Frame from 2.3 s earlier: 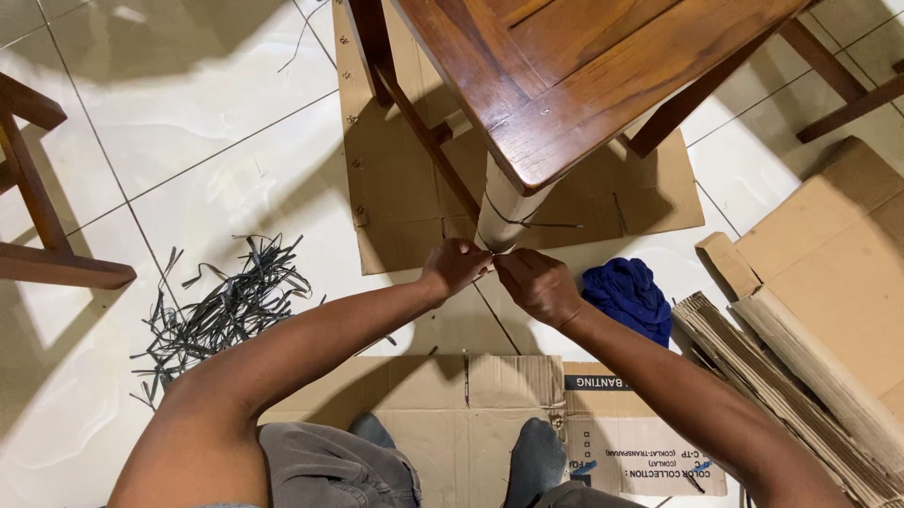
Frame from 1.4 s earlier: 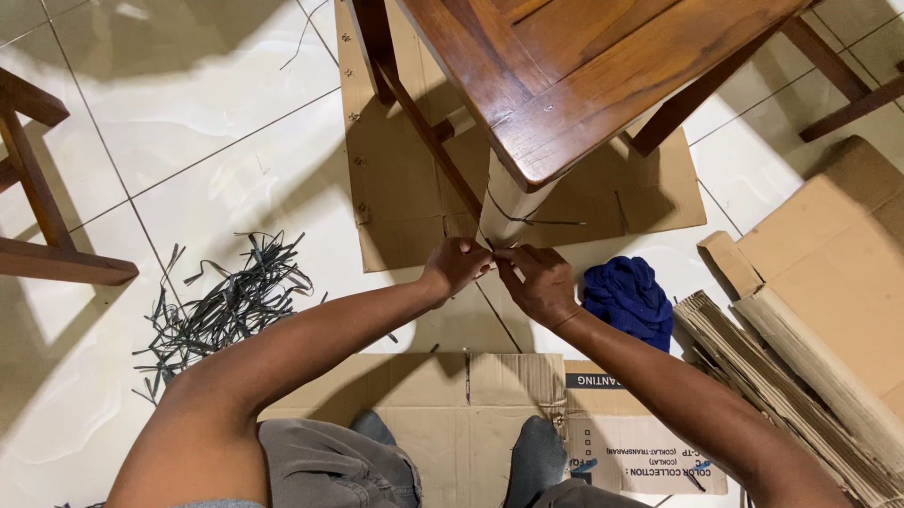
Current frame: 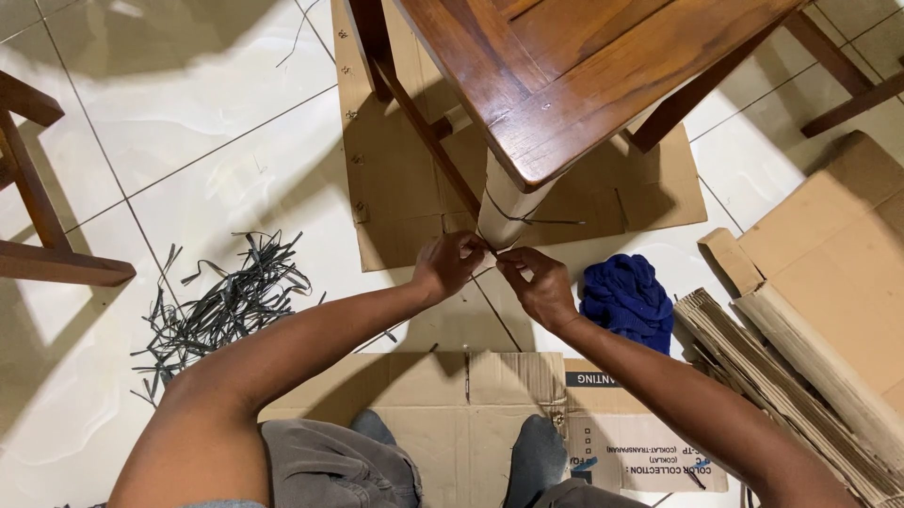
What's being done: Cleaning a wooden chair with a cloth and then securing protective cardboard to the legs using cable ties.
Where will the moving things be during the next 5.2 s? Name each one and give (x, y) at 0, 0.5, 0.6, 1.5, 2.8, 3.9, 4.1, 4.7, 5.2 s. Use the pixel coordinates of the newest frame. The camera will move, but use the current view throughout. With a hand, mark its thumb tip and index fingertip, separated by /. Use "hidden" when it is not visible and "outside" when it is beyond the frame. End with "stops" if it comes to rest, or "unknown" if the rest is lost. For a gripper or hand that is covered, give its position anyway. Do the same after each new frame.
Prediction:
black plastic tie: hidden hidden hidden hidden hidden (306, 300) (348, 322) (471, 270) (532, 230)
left hand: (483, 252)/(484, 253) (485, 255)/(487, 255) (487, 262)/(490, 260) (493, 259)/(491, 262) (479, 228)/(475, 198) (330, 331)/(324, 330) (362, 301)/(360, 300) (448, 246)/(456, 237) (485, 264)/(477, 234)
right hand: (504, 266)/(504, 263) (504, 276)/(503, 273) (503, 276)/(500, 274) (499, 284)/(492, 281) (531, 238)/(531, 218) (486, 321)/(482, 319) (481, 312)/(478, 309) (493, 283)/(481, 283) (560, 236)/(561, 239)

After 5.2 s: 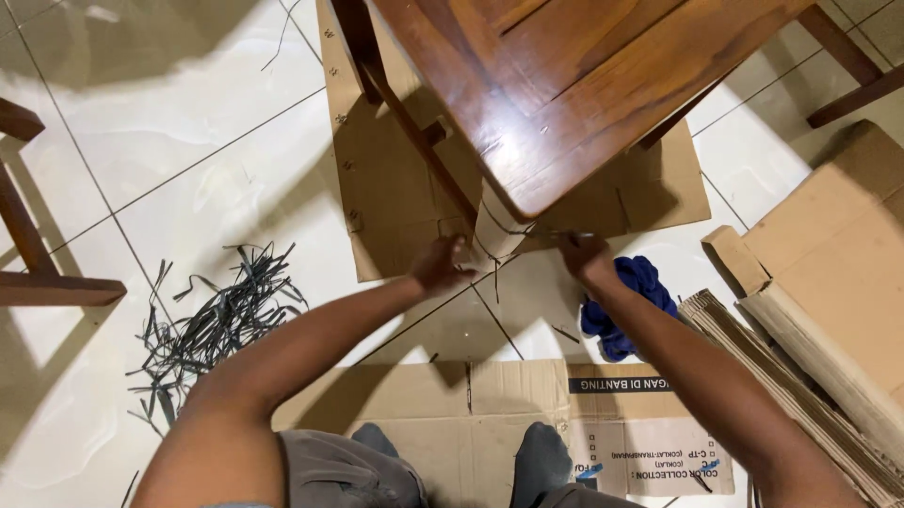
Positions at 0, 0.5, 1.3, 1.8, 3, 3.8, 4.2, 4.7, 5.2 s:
black plastic tie: (523, 234) hidden hidden (482, 265) (476, 291) (474, 279) stops
left hand: (476, 271)/(466, 240) (494, 264)/(477, 222) (497, 263)/(467, 242) (496, 264)/(475, 261) (479, 287)/(481, 286) (475, 296)/(473, 293) (469, 280)/(469, 279) stops
right hand: (551, 240)/(553, 243) (508, 223)/(508, 225) (511, 231)/(513, 234) (500, 276)/(502, 277) (479, 309)/(473, 311) (475, 269)/(478, 277) (489, 286)/(484, 286) (491, 297)/(479, 277) (484, 281)/(479, 278)

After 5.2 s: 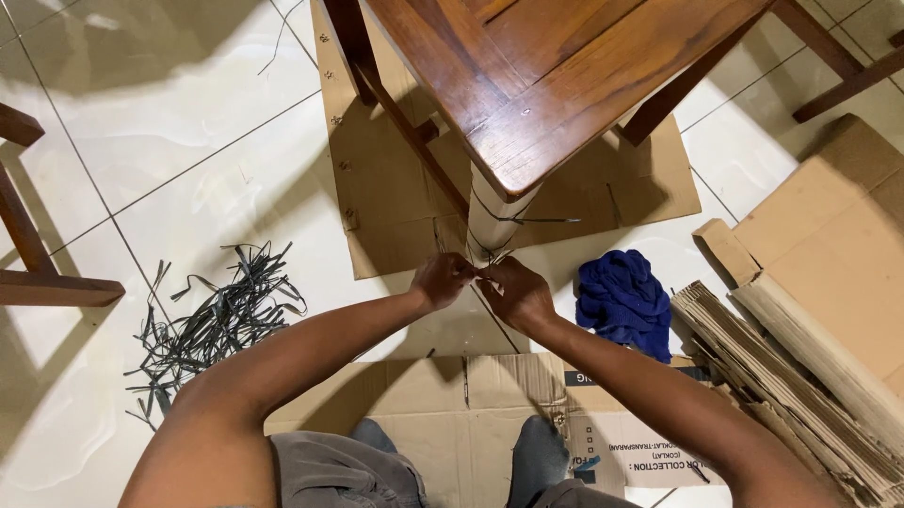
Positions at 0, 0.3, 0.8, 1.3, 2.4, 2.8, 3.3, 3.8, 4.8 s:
black plastic tie: (476, 275) (476, 269) (480, 264) (482, 265) (483, 261) (486, 263) (483, 264) (477, 266) (491, 261)
left hand: (472, 275)/(472, 279) (473, 256)/(476, 259) (476, 267)/(479, 266) (478, 274)/(483, 267) (465, 265)/(472, 269) (458, 271)/(465, 275) (459, 271)/(466, 275) (469, 272)/(471, 276) (482, 258)/(485, 261)
right hand: (485, 277)/(480, 275) (487, 274)/(484, 277) (492, 272)/(491, 276) (493, 273)/(486, 272) (510, 272)/(501, 263) (510, 269)/(501, 266) (505, 274)/(496, 267) (493, 275)/(483, 263) (494, 265)/(492, 266)

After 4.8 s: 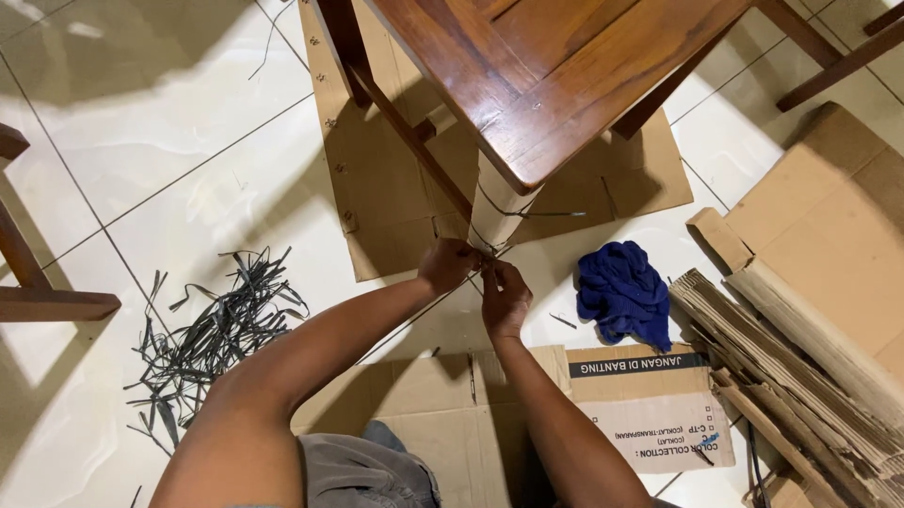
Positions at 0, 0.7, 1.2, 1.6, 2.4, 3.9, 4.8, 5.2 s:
right hand: (487, 265)/(486, 266) (483, 263)/(479, 264) (483, 266)/(483, 267) (484, 265)/(485, 264) (489, 262)/(492, 264) (483, 267)/(482, 267) (489, 277)/(488, 274) (493, 282)/(494, 282)

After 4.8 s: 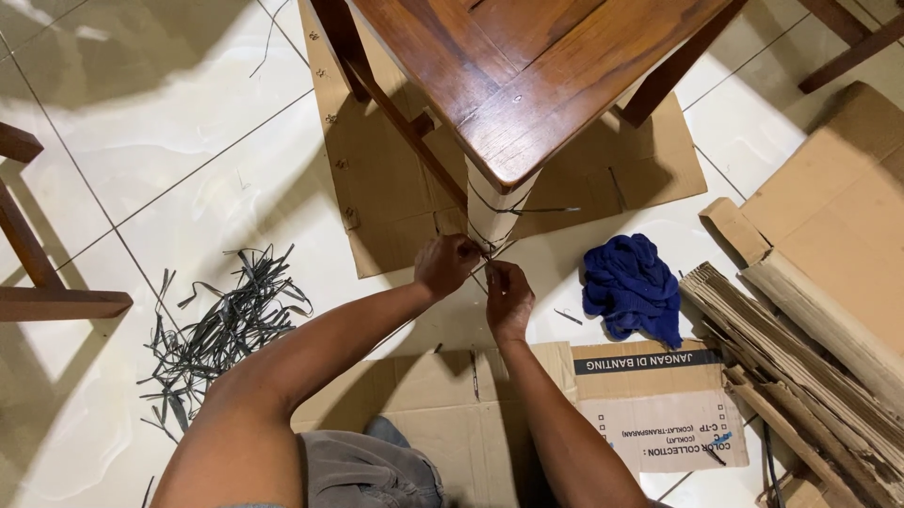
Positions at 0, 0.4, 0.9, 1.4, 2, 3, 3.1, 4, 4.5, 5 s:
wooden chair: (530, 56) (530, 56) (530, 56) (530, 56) (530, 56) (531, 15) (530, 16) outside outside outside
black plastic tie: (486, 260) (492, 263) (492, 263) (485, 264) (471, 130) stops
left hand: (476, 254)/(473, 254) (477, 251)/(473, 260) (486, 258)/(476, 273) (477, 250)/(471, 263) (449, 272)/(451, 242) (436, 290)/(443, 256) (437, 290)/(441, 260) (437, 244)/(423, 242) (456, 151)/(451, 96) (472, 145)/(453, 114)
right hand: (493, 270)/(492, 267) (497, 276)/(498, 276) (481, 279)/(483, 281) (480, 273)/(483, 274) (504, 238)/(523, 218) (465, 212)/(524, 195) (469, 212)/(526, 193) (532, 182)/(576, 144) (644, 76)/(723, 34) (656, 59)/(719, 10)

